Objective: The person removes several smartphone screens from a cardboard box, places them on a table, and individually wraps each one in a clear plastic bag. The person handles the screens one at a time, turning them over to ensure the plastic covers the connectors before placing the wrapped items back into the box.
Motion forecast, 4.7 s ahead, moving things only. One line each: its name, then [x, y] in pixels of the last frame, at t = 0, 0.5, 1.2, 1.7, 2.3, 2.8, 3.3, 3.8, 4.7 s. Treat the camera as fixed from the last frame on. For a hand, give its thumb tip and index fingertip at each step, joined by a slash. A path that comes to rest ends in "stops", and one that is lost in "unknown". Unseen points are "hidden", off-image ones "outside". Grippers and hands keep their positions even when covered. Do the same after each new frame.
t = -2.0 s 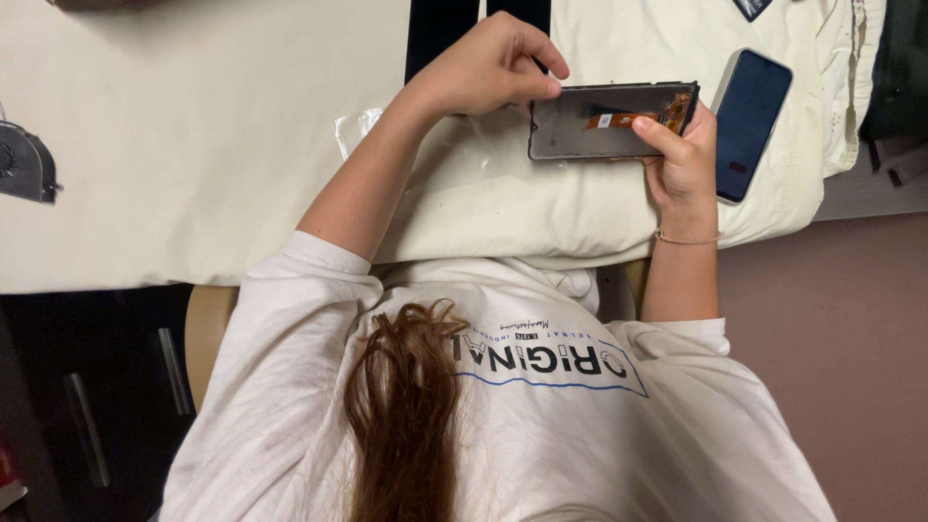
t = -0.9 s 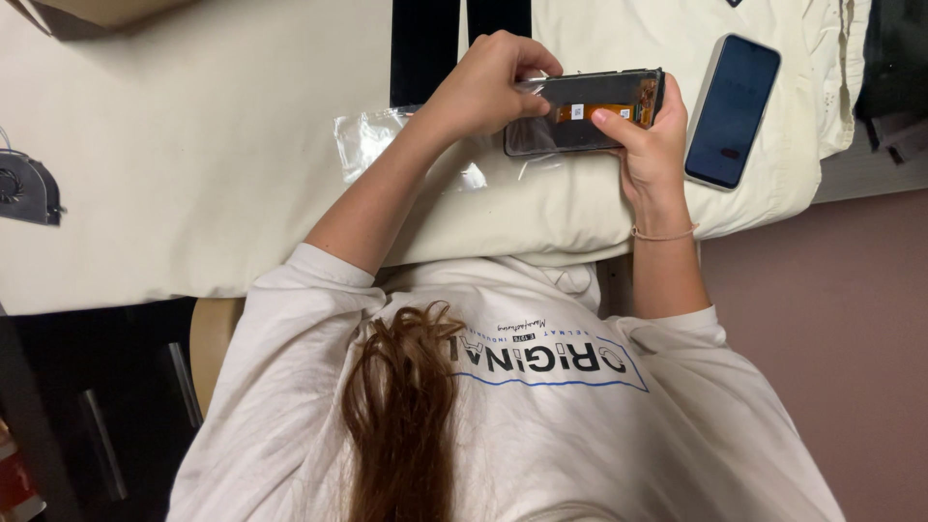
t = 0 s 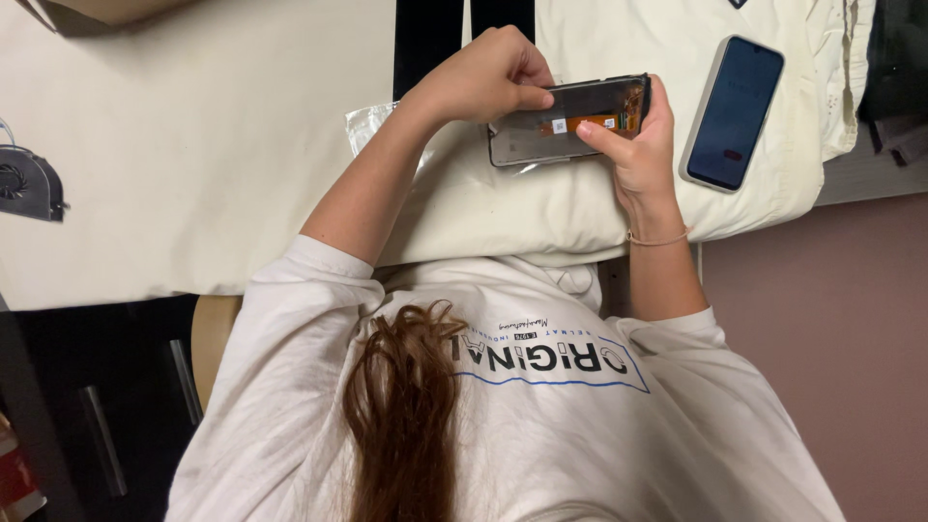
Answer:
phone screen with silver back and orange flex cable: [568, 120] [518, 128] [524, 97] [508, 90] [507, 100] [505, 100] [499, 95] [484, 84] [474, 78]
clear plastic bag: [461, 133] [450, 122] [480, 79] [438, 75] [466, 83] [467, 83] [472, 83] [460, 66] [415, 64]
left hand: [546, 100]/[532, 113] [534, 96]/[529, 106] [425, 41]/[504, 50] [365, 35]/[501, 39] [353, 42]/[497, 45] [353, 42]/[492, 37] [400, 46]/[485, 38] [342, 32]/[423, 29] [516, 78]/[513, 84]
right hand: [581, 120]/[614, 89] [564, 127]/[560, 111] [578, 97]/[574, 67] [563, 98]/[561, 66] [571, 88]/[571, 80] [563, 82]/[566, 69] [567, 40]/[558, 44] [539, 84]/[533, 67] [531, 83]/[525, 69]

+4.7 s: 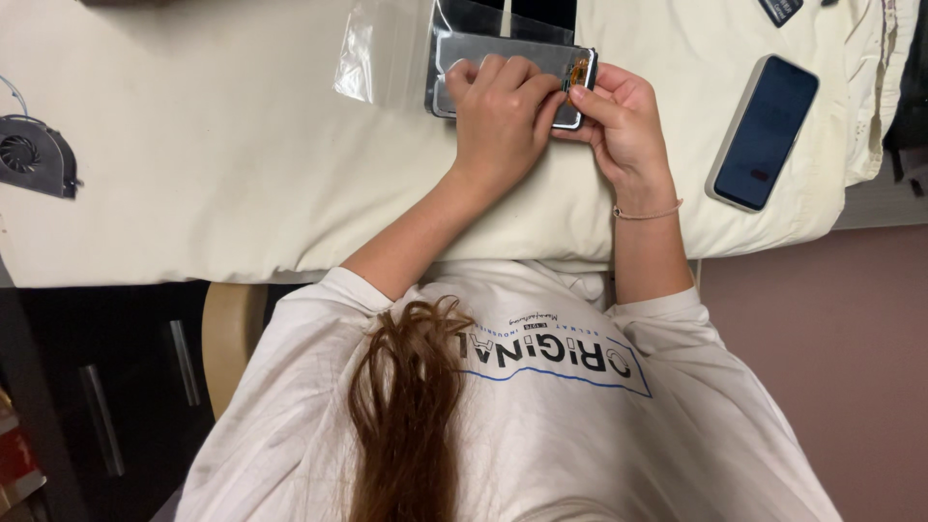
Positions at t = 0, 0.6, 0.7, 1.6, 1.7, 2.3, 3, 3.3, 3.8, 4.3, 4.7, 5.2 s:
phone screen with silver back and orange flex cable: [512, 80] [521, 74] [518, 72] [524, 62] [521, 64] [533, 67] [531, 49] [527, 47] [523, 71] [548, 79] [544, 76] [538, 77]
clear plastic bag: [452, 61] [454, 55] [453, 55] [504, 56] [502, 58] [516, 60] [502, 48] [500, 48] [498, 62] [524, 70] [526, 69] [538, 68]
left hand: [557, 84]/[553, 89] [557, 81]/[551, 92] [561, 88]/[558, 96] [437, 10]/[542, 17] [434, 18]/[550, 20] [425, 13]/[543, 14] [431, 16]/[513, 10] [425, 19]/[512, 7] [389, 21]/[516, 17] [411, 23]/[551, 17] stops
right hand: [569, 89]/[563, 73] [573, 91]/[571, 74] [570, 88]/[570, 74] [582, 78]/[577, 58] [582, 79]/[574, 60] [610, 73]/[610, 71] [594, 87]/[600, 83] [615, 77]/[617, 76] [607, 79]/[607, 56] [609, 85]/[617, 60] [628, 89]/[618, 65] [621, 87]/[620, 68]

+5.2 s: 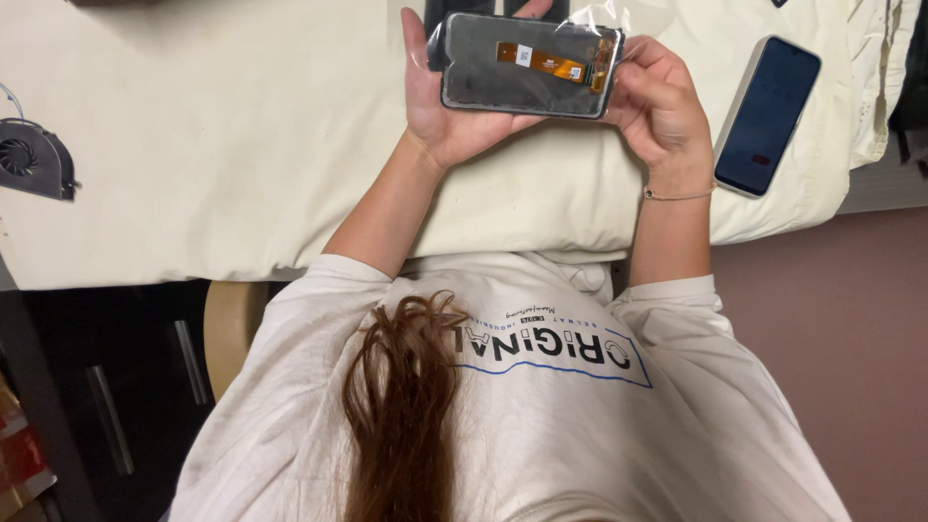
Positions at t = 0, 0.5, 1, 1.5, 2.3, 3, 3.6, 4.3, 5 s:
phone screen with silver back and orange flex cable: [531, 65] [522, 68] [534, 70] [549, 76] [523, 86] [495, 124] [542, 91] [528, 99] [535, 96]
clear plastic bag: [531, 57] [527, 59] [547, 62] [572, 64] [546, 74] [528, 104] [557, 73] [539, 79] [548, 73]
left hand: [403, 11]/[545, 4] [404, 12]/[547, 6] [424, 9]/[569, 9] [443, 12]/[538, 30] [447, 15]/[555, 35] [517, 75]/[570, 104] [531, 91]/[515, 76] [504, 43]/[463, 4] [515, 83]/[527, 33]
right hand: [616, 73]/[614, 55] [607, 76]/[600, 58] [617, 78]/[617, 61] [644, 64]/[645, 62] [605, 78]/[621, 72] [608, 60]/[621, 42] [623, 76]/[594, 51] [612, 51]/[648, 18] [603, 76]/[609, 61]

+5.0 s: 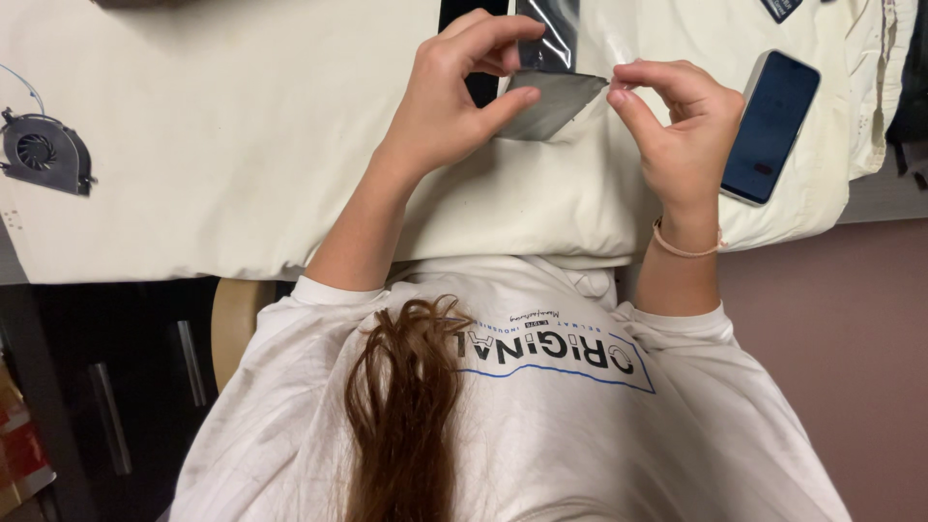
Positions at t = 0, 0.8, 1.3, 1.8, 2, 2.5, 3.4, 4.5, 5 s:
phone screen with silver back and orange flex cable: [548, 103] [537, 106] [591, 105] [591, 100] [580, 85] [515, 133] [437, 96] hidden hidden
clear plastic bag: [561, 81] [537, 101] [588, 102] [591, 97] [580, 80] [518, 121] [439, 91] hidden hidden
left hand: [529, 91]/[543, 43] [502, 121]/[510, 114] [501, 110]/[507, 115] [506, 88]/[508, 91] [488, 62]/[493, 65] [416, 72]/[461, 61] [420, 83]/[429, 53] unknown
right hand: [613, 86]/[620, 72] [538, 54]/[540, 66] [679, 56]/[663, 56] [690, 69]/[675, 71] [690, 67]/[681, 66] [622, 80]/[617, 85] [471, 104]/[508, 99] unknown

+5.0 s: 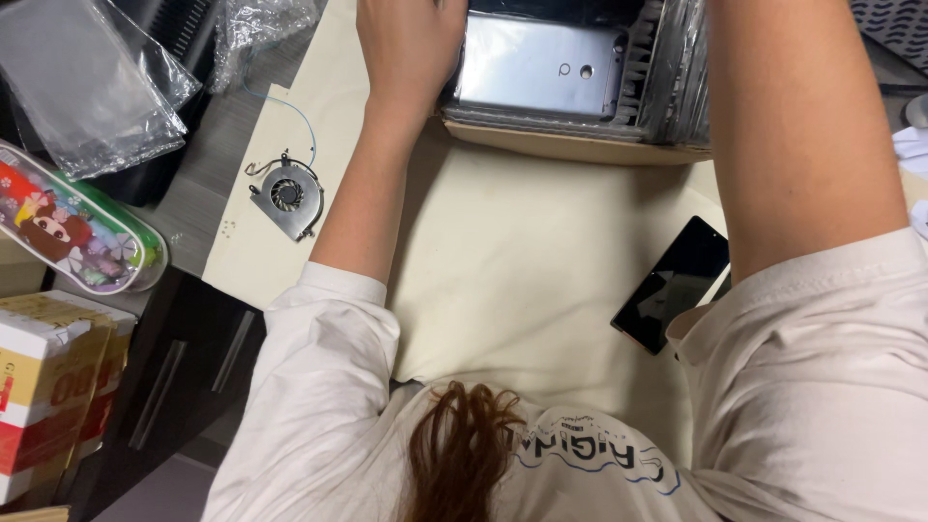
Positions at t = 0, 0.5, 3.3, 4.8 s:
clear plastic bag: hidden hidden [868, 440] [656, 347]

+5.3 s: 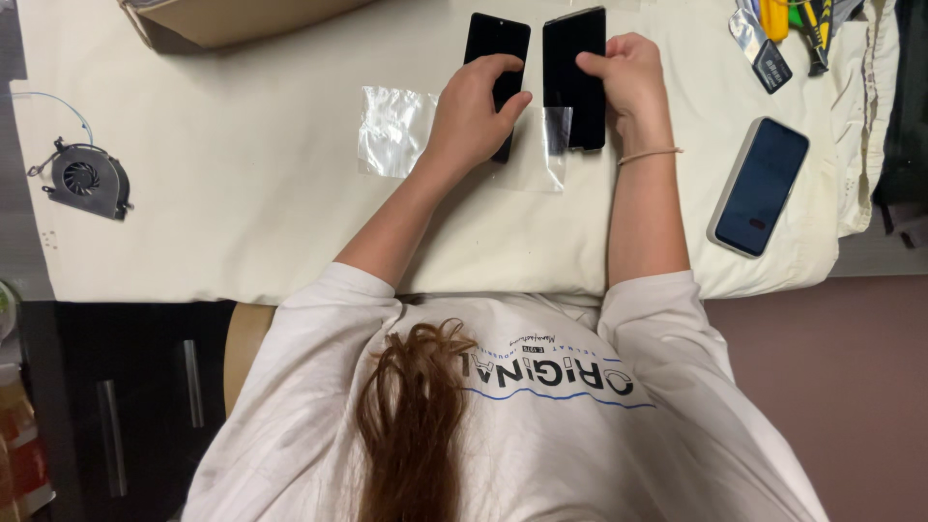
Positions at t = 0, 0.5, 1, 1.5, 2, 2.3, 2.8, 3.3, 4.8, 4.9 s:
black phone screen with dark grey back: [574, 80] [626, 60] [605, 102] [619, 121] [612, 116] [623, 125] [680, 147] [662, 135] [633, 159] [632, 161]
left hand: [526, 94]/[519, 62] [544, 70]/[546, 68] [535, 95]/[530, 106] [502, 68]/[523, 53] [534, 104]/[534, 61] [546, 113]/[545, 71] [526, 124]/[541, 116] [559, 132]/[552, 136] [577, 99]/[574, 111] [581, 101]/[577, 112]
right hand: [577, 62]/[605, 55] [641, 73]/[682, 42] [669, 117]/[720, 76] [677, 127]/[661, 139] [723, 140]/[706, 94] [648, 142]/[653, 114] [700, 165]/[715, 146] [680, 155]/[696, 137] [650, 170]/[660, 152] [648, 172]/[658, 154]

